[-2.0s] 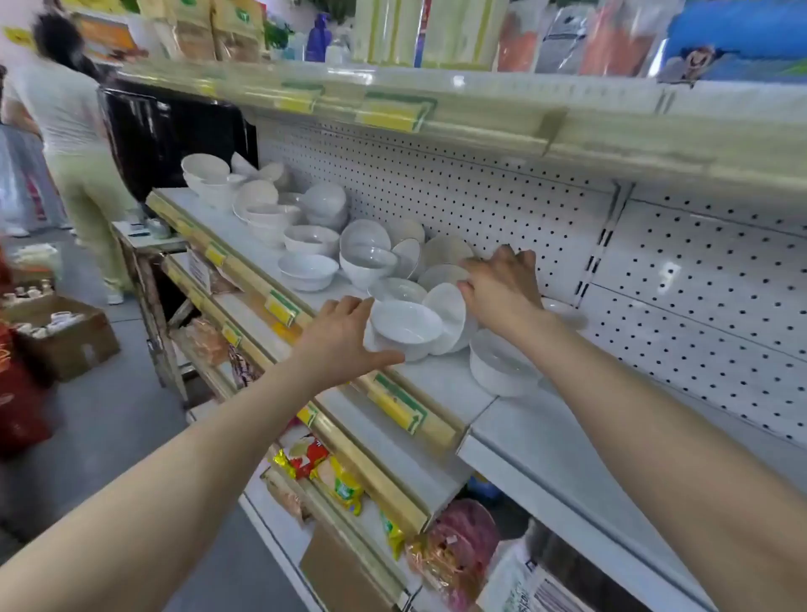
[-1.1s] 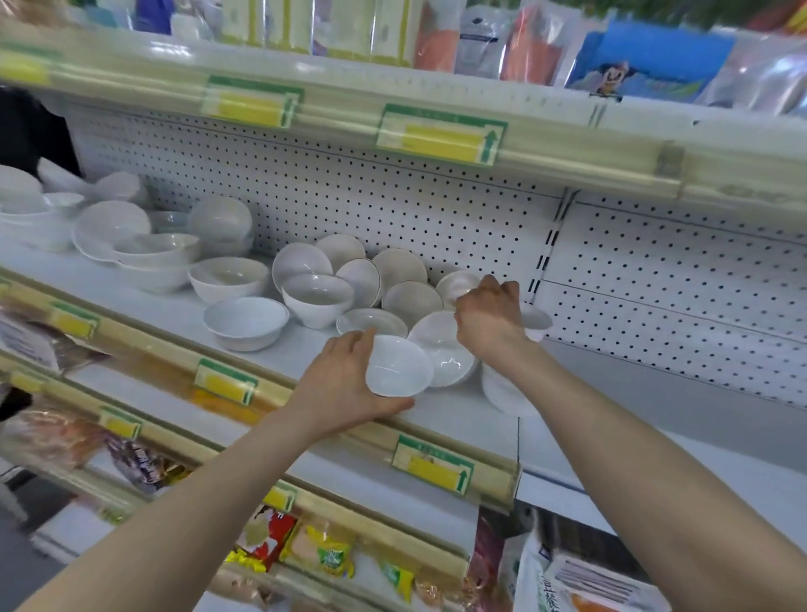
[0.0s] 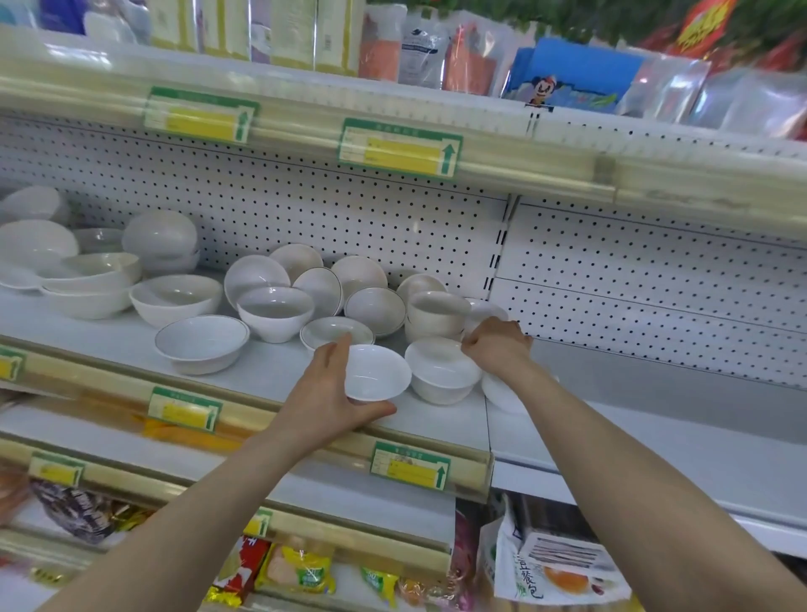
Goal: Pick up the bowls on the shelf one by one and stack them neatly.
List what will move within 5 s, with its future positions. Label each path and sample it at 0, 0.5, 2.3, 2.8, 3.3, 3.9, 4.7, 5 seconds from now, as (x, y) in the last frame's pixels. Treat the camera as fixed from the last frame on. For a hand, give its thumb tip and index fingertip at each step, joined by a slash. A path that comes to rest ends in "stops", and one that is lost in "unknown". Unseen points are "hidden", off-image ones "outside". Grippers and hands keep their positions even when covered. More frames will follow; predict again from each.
small white nested bowls: (420, 286) (420, 286) (420, 286) (412, 286) (446, 253) (568, 336) (606, 411) (598, 402)
left hand: (392, 408)/(347, 333) (408, 332)/(387, 322) (422, 322)/(395, 299) (401, 326)/(382, 306) (409, 321)/(394, 295) (470, 379)/(471, 351) (452, 393)/(469, 376) (444, 377)/(447, 366)
right hand: (472, 342)/(475, 346) (511, 293)/(500, 304) (470, 275)/(462, 278) (425, 270)/(426, 276) (468, 246)/(473, 253) (615, 340)/(610, 351) (658, 417)/(656, 414) (571, 342)/(577, 331)

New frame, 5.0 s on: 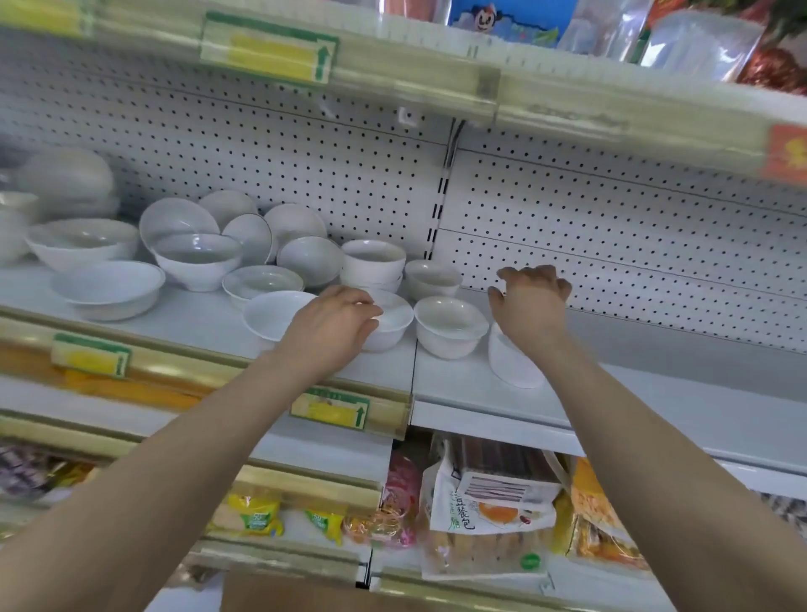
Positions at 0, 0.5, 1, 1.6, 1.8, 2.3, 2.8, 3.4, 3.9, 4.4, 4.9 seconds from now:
large white bowl: (294, 223) (294, 223) (294, 223) (294, 223) (295, 224) (292, 221) (267, 179) (190, 268) (191, 299) (203, 305) (203, 305)
left hand: (368, 321)/(374, 311) (266, 251)/(268, 222) (247, 235)/(250, 209) (260, 236)/(258, 209) (259, 237)/(259, 210) (245, 233)/(242, 203) (173, 242)/(176, 211) (117, 304)/(141, 251) (104, 305)/(129, 261) (128, 265)/(158, 243) (193, 243)/(207, 218)
right hand: (499, 288)/(508, 278) (359, 227)/(367, 213) (350, 228)/(345, 237) (326, 234)/(339, 242) (321, 227)/(330, 230) (318, 203)/(321, 209) (315, 169)/(309, 181) (241, 263)/(232, 272) (243, 280)/(239, 290) (241, 263)/(249, 280) (284, 258)/(304, 255)

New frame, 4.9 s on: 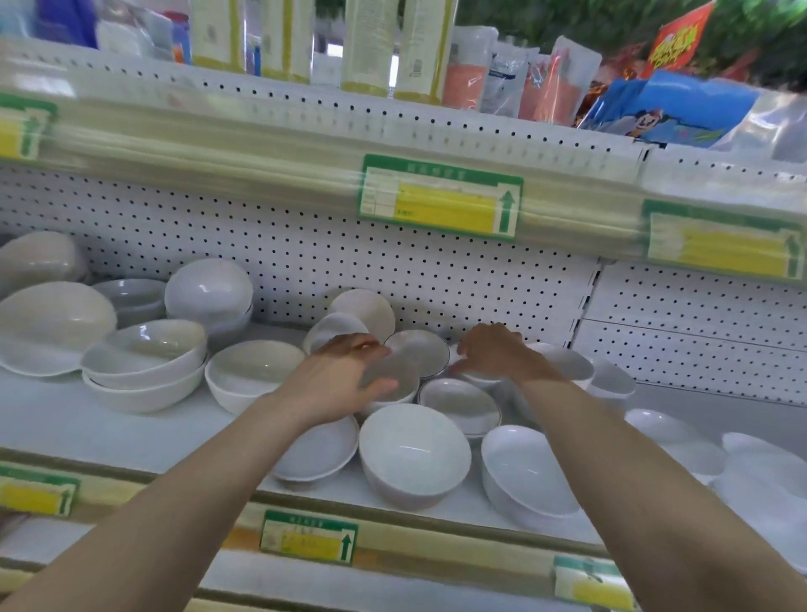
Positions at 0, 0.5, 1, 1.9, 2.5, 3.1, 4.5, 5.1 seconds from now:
pinkish white bowl: (362, 310) (362, 310) (362, 310) (300, 303) (286, 324) stops
small white bowl: (334, 332) (334, 332) (334, 332) (334, 332) (334, 332) (351, 314) hidden hidden
left hand: (396, 379)/(392, 342) (392, 378)/(389, 345) (337, 360)/(335, 334) (272, 355)/(262, 344) (283, 357)/(278, 347) (315, 372)/(289, 346) (182, 358)/(155, 324) (146, 397)/(103, 337)
right hand: (448, 369)/(459, 361) (457, 338)/(454, 345) (410, 309)/(402, 317) (344, 299)/(344, 311) (326, 284)/(332, 314) (374, 281)/(371, 285) (261, 300)/(273, 321) (209, 328)/(207, 332)

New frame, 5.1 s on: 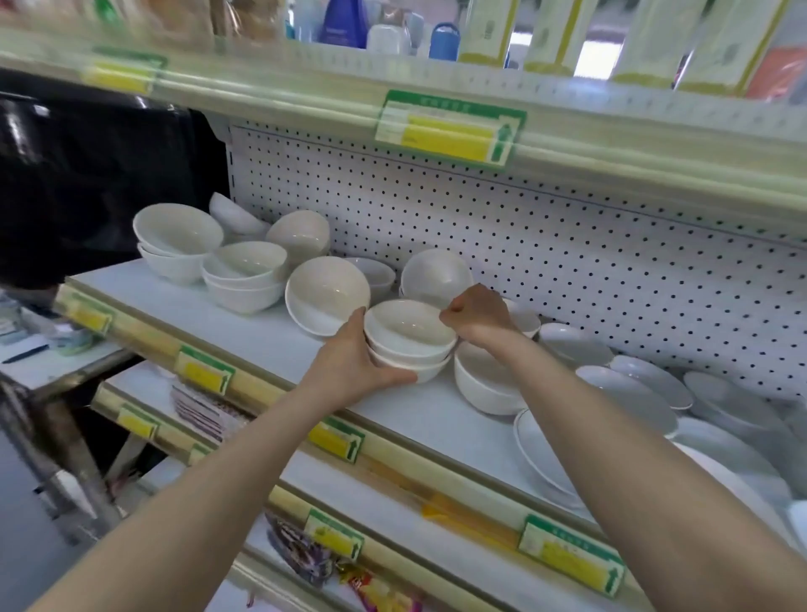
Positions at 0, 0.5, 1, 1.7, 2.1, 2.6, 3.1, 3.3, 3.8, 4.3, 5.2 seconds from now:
wide cream bowl: (327, 295) (327, 295) (327, 295) (327, 295) (327, 295) (327, 292) (321, 312) stops
cream nested bowls: (245, 276) (245, 276) (245, 276) (245, 276) (245, 276) (245, 276) (252, 273) (251, 274) (262, 279) (255, 276) (260, 283)
pinkish nested bowls: (299, 236) (299, 236) (299, 236) (299, 236) (299, 236) (299, 236) (299, 236) (299, 236) (299, 236) (298, 233) (319, 250)
left hand: (415, 374)/(374, 311) (377, 334)/(352, 299) (382, 280)/(383, 266) (391, 288)/(400, 276) (310, 245)/(303, 235) (251, 267)/(243, 254) (237, 296)/(223, 245) (231, 299)/(222, 249) (228, 300)/(225, 260) (224, 281)/(217, 239) (256, 237)/(254, 251)
right hand: (451, 317)/(457, 322) (434, 299)/(444, 324) (457, 261)/(457, 255) (469, 279)/(471, 283) (385, 239)/(389, 256) (353, 269)/(348, 263) (344, 295)/(355, 299) (328, 252)/(327, 264) (294, 260)/(287, 259) (290, 236)/(302, 260) (341, 225)/(335, 229)

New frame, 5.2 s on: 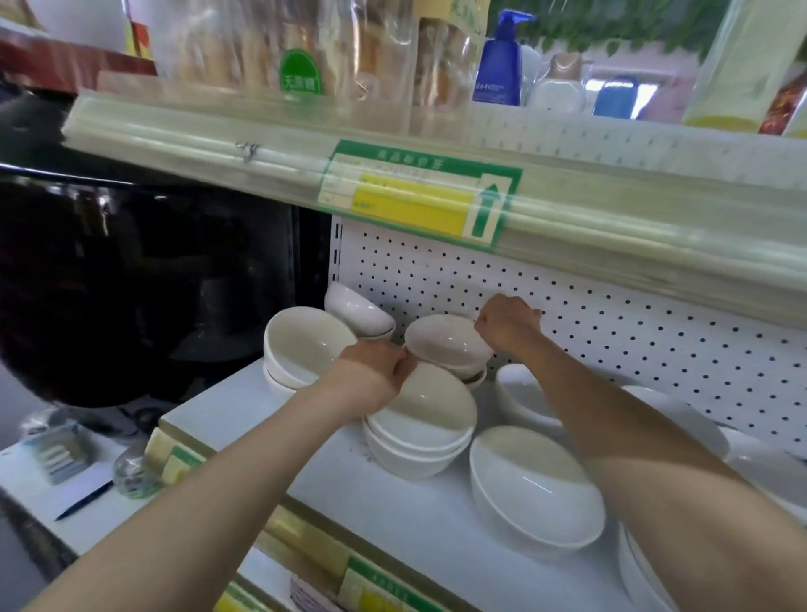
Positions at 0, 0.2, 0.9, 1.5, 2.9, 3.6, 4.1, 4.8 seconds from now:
pinkish nested bowls: (448, 346) (445, 348) (427, 350) stops
cream nested bowls: (305, 352) (305, 352) (305, 352) (313, 361) (319, 367) stops
white nested bowls: (359, 312) (359, 312) (359, 312) (359, 312) (351, 309) (343, 308) (341, 307) (357, 311)
left hand: (412, 356)/(401, 368) (413, 357)/(406, 365) (290, 289)/(290, 275) (285, 399)/(293, 337) (312, 324)/(323, 314) (305, 323)/(318, 315) (301, 328)/(316, 318) (313, 298)/(315, 325)
right hand: (493, 323)/(489, 330) (489, 335)/(488, 336) (406, 308)/(407, 318) (361, 338)/(364, 341) (363, 306)/(363, 302) (352, 316)/(355, 312) (354, 323)/(352, 319) (384, 313)/(399, 318)

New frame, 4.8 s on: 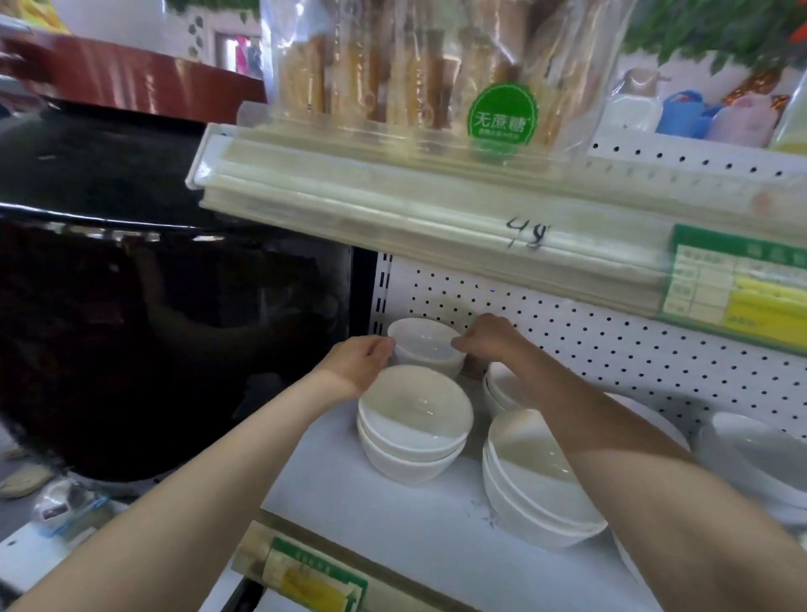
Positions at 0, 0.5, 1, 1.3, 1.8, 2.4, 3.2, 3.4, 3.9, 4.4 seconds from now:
pinkish nested bowls: (506, 389) (506, 389) (506, 389) (506, 389) (506, 389) (506, 389) (506, 389) (506, 389) (506, 389) (539, 392)
cream nested bowls: (415, 423) (415, 423) (415, 423) (417, 430) (418, 439) (394, 433) stops
white nested bowls: (426, 344) (425, 346) (453, 314) (435, 356) (423, 388) (397, 380) stops
left hand: (390, 338)/(392, 367) (384, 344)/(388, 369) (360, 359)/(368, 351) (413, 427)/(392, 386) (430, 469)/(395, 387) (400, 452)/(360, 375) (399, 450)/(366, 381) (383, 395)/(347, 338) (565, 438)/(529, 382) (575, 527)/(524, 437)
right hand: (454, 345)/(475, 351) (467, 335)/(462, 340) (501, 315)/(504, 316) (485, 359)/(503, 354) (473, 385)/(477, 388) (445, 375)/(452, 390) (453, 358)/(458, 379) (537, 328)/(534, 345) (589, 372)/(593, 382) (562, 384)/(569, 387)

